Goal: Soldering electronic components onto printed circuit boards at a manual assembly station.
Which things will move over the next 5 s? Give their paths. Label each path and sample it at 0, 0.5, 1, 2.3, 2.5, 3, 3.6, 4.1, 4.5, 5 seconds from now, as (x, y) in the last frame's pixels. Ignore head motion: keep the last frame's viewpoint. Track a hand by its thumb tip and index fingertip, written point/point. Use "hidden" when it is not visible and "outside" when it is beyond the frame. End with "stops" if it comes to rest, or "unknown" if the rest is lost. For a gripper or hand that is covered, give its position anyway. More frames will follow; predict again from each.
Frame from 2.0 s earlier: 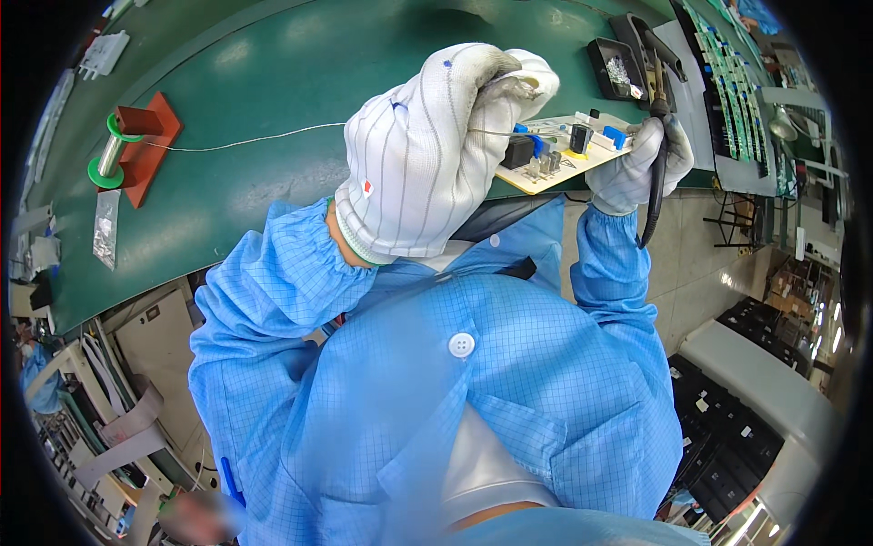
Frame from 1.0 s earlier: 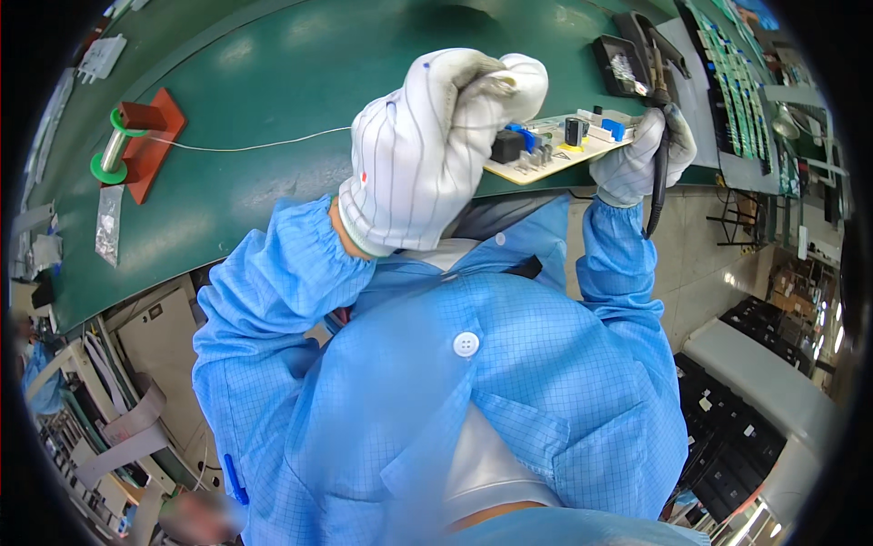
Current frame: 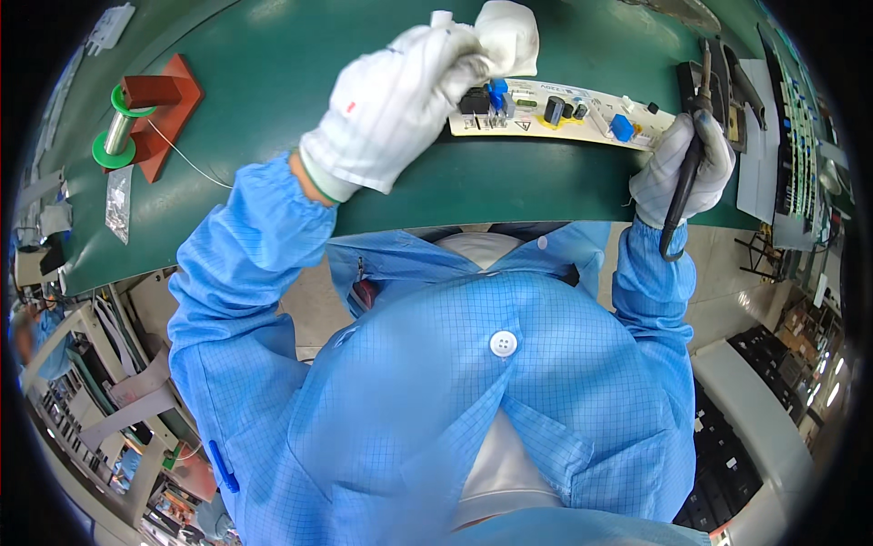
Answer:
long printed circuit board: (562, 116) (574, 118) (573, 130) (600, 115) (596, 109) (598, 106) (597, 104) (595, 104) stops
soldering iron: (700, 126) (716, 137) (726, 132) (744, 156) (660, 209) (605, 191) stops
folded white cloth: (506, 38) (471, 13) (522, 55) (544, 63) (536, 60) stops
solder wire: (209, 179) (201, 163) (205, 143) (220, 130) (215, 137) (220, 131) stops
left hand: (465, 67)/(467, 50) (475, 22)/(474, 5) (503, 77)/(505, 76) (510, 109)/(525, 67) (502, 106)/(518, 64) (507, 107)/(527, 60) (508, 108)/(529, 54) (513, 109)/(526, 55) (500, 93)/(524, 67) (501, 95)/(535, 57)
right hand: (677, 120)/(695, 116) (696, 132)/(716, 131) (704, 123)/(725, 123) (729, 154)/(748, 152) (643, 235)/(659, 225) (606, 238)/(623, 215) (604, 230)/(621, 210) (602, 231)/(621, 209) (600, 239)/(616, 206) (599, 224)/(618, 205)

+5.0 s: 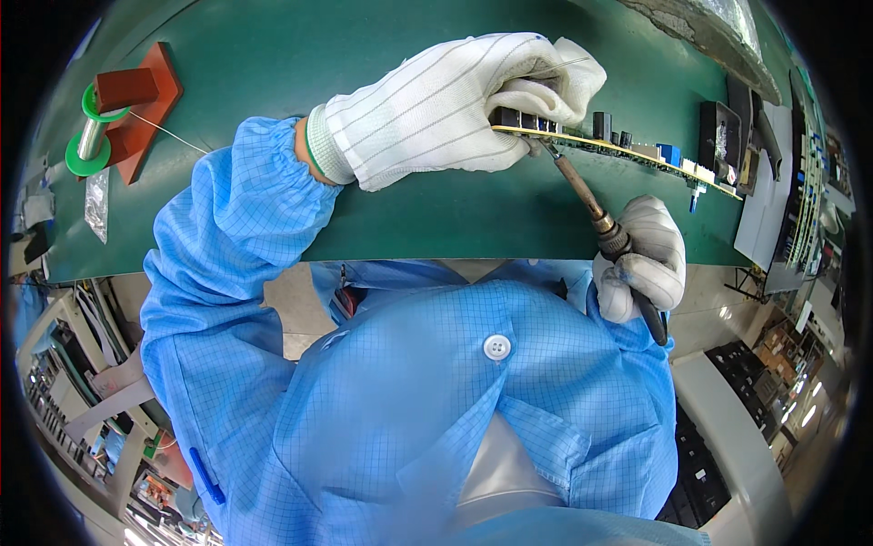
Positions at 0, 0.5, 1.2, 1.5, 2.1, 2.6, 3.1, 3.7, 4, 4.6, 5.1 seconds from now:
left hand: (520, 126)/(567, 88) (536, 146)/(559, 83) (528, 140)/(555, 82) (529, 142)/(560, 78) (536, 144)/(560, 80) (529, 136)/(569, 85) (513, 130)/(559, 97) (519, 125)/(559, 102) (528, 143)/(562, 83) (523, 139)/(556, 91) (524, 133)/(554, 98)
right hand: (603, 276)/(626, 265) (604, 276)/(623, 266) (606, 286)/(626, 268) (607, 298)/(629, 275) (612, 288)/(634, 268) (608, 280)/(628, 266) (611, 282)/(628, 267) (613, 286)/(631, 274) stops

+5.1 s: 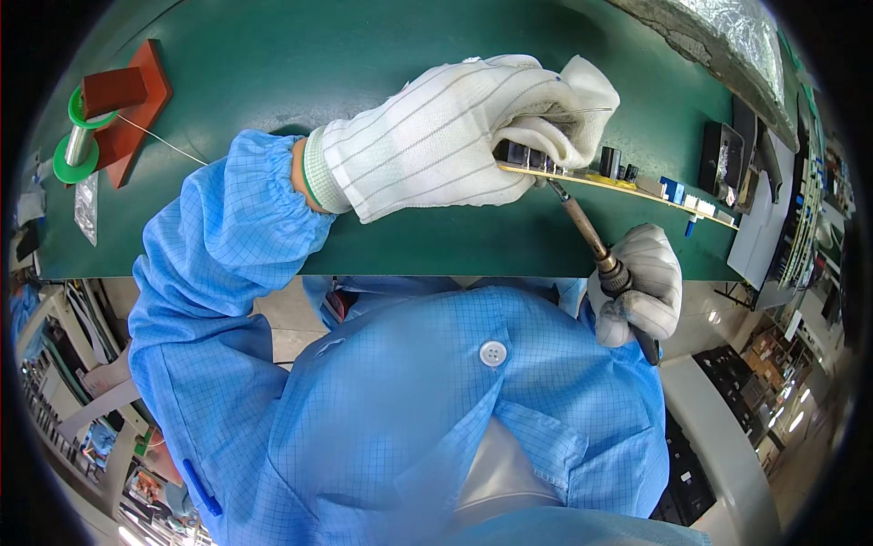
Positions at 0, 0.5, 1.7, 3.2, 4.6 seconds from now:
long printed circuit board: (623, 183) (626, 185) (625, 185) (615, 205) (601, 193)
soldering iron: (612, 276) (614, 278) (614, 278) (707, 199) (702, 188)
folded white cloth: (582, 113) (584, 113) (585, 113) (587, 138) (580, 129)
left hand: (529, 153)/(564, 119) (528, 138)/(555, 128) (527, 143)/(568, 130) (530, 182)/(546, 155) (513, 178)/(549, 139)
right hand: (606, 316)/(628, 307) (605, 329)/(628, 311) (605, 324)/(628, 309) (687, 183)/(711, 183) (680, 169)/(706, 163)

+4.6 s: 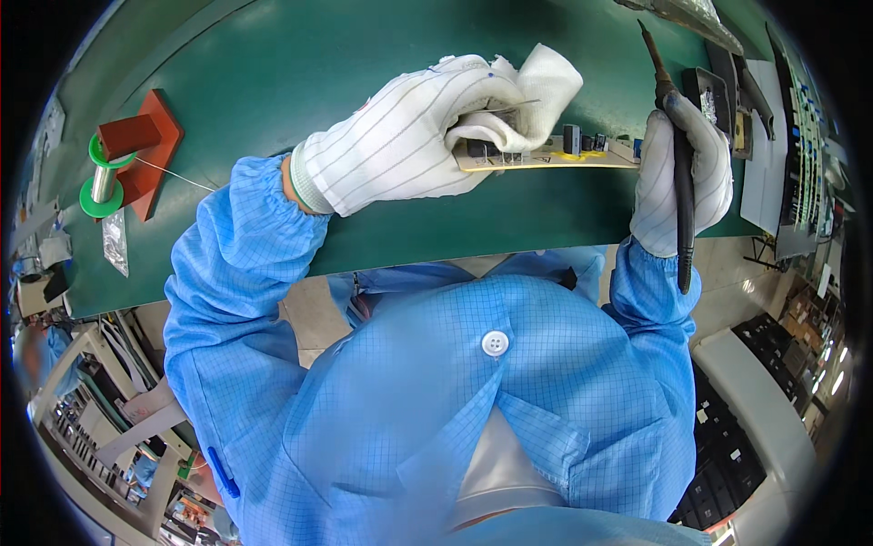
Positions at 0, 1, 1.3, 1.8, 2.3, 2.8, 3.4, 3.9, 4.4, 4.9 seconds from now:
long printed circuit board: (576, 154) (595, 136) stops
soldering iron: (677, 130) (612, 226) (610, 224) (610, 223) (607, 221) (612, 226) (607, 223) (614, 225) stops
folded white cloth: (540, 100) (533, 86) stops
left hand: (492, 157)/(511, 113) (502, 135)/(520, 92) (507, 143)/(524, 86) (511, 146)/(525, 87) (512, 149)/(527, 85) (494, 131)/(539, 91) (493, 131)/(533, 90) (508, 133)/(524, 89) (505, 134)/(512, 93) (507, 143)/(515, 94)
right hand: (652, 118)/(673, 104) (611, 274)/(628, 247) (608, 268)/(628, 245) (610, 267)/(624, 246) (607, 265)/(624, 241) (611, 277)/(630, 250) (606, 269)/(624, 245) (612, 270)/(628, 251) (612, 267)/(633, 243) (618, 264)/(632, 241)

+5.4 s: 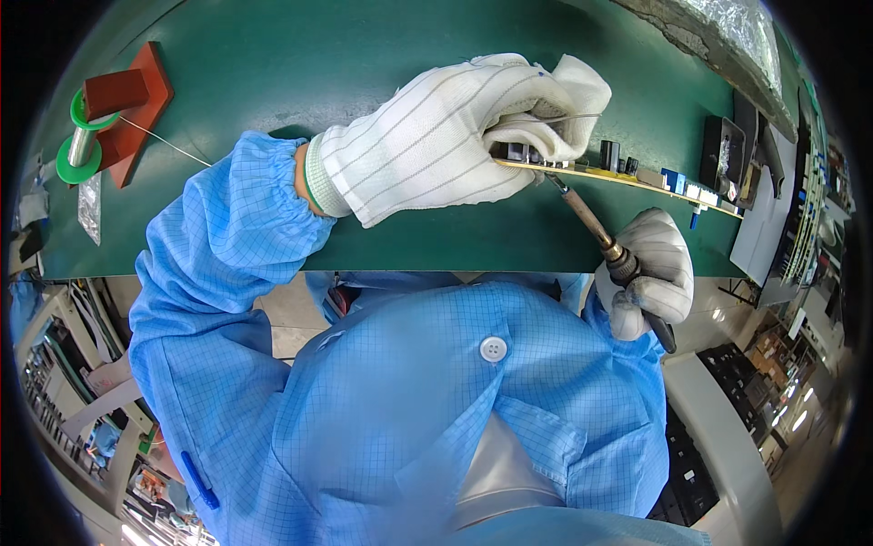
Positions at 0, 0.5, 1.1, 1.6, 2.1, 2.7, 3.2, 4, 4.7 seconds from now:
long printed circuit board: (626, 176) (623, 175) (622, 181) (608, 193) (605, 197) (601, 195) (600, 193) (597, 191) (628, 182)
soldering iron: (621, 263) (618, 262) (705, 266) (698, 182) (696, 178) (696, 178) (696, 176) (695, 174) (677, 280)
folded white cloth: (576, 109) (572, 110) (573, 113) (576, 127) (576, 130) (575, 130) (574, 128) (596, 132) (587, 116)
left hand: (528, 138)/(567, 123) (528, 143)/(567, 126) (528, 154)/(552, 127) (522, 168)/(544, 161) (522, 173)/(547, 161) (512, 170)/(546, 151) (507, 203)/(537, 150) (525, 196)/(556, 152) (529, 165)/(562, 129)
right hand: (620, 308)/(636, 284) (614, 296)/(628, 272) (687, 290)/(703, 290) (677, 171)/(701, 170) stops

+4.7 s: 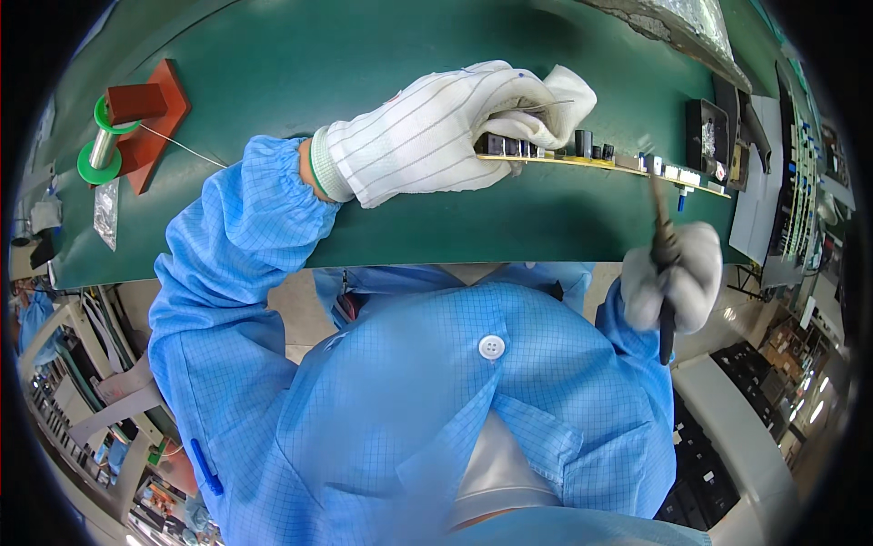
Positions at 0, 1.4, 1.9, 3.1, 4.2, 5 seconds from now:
soldering iron: (666, 250) (609, 241) stops
left hand: (513, 157)/(539, 120) (510, 160)/(529, 110) (515, 160)/(533, 107) (522, 170)/(542, 115) stops
right hand: (646, 274)/(661, 266) (612, 278)/(627, 260) (611, 279)/(629, 257) (613, 283)/(630, 264) stops

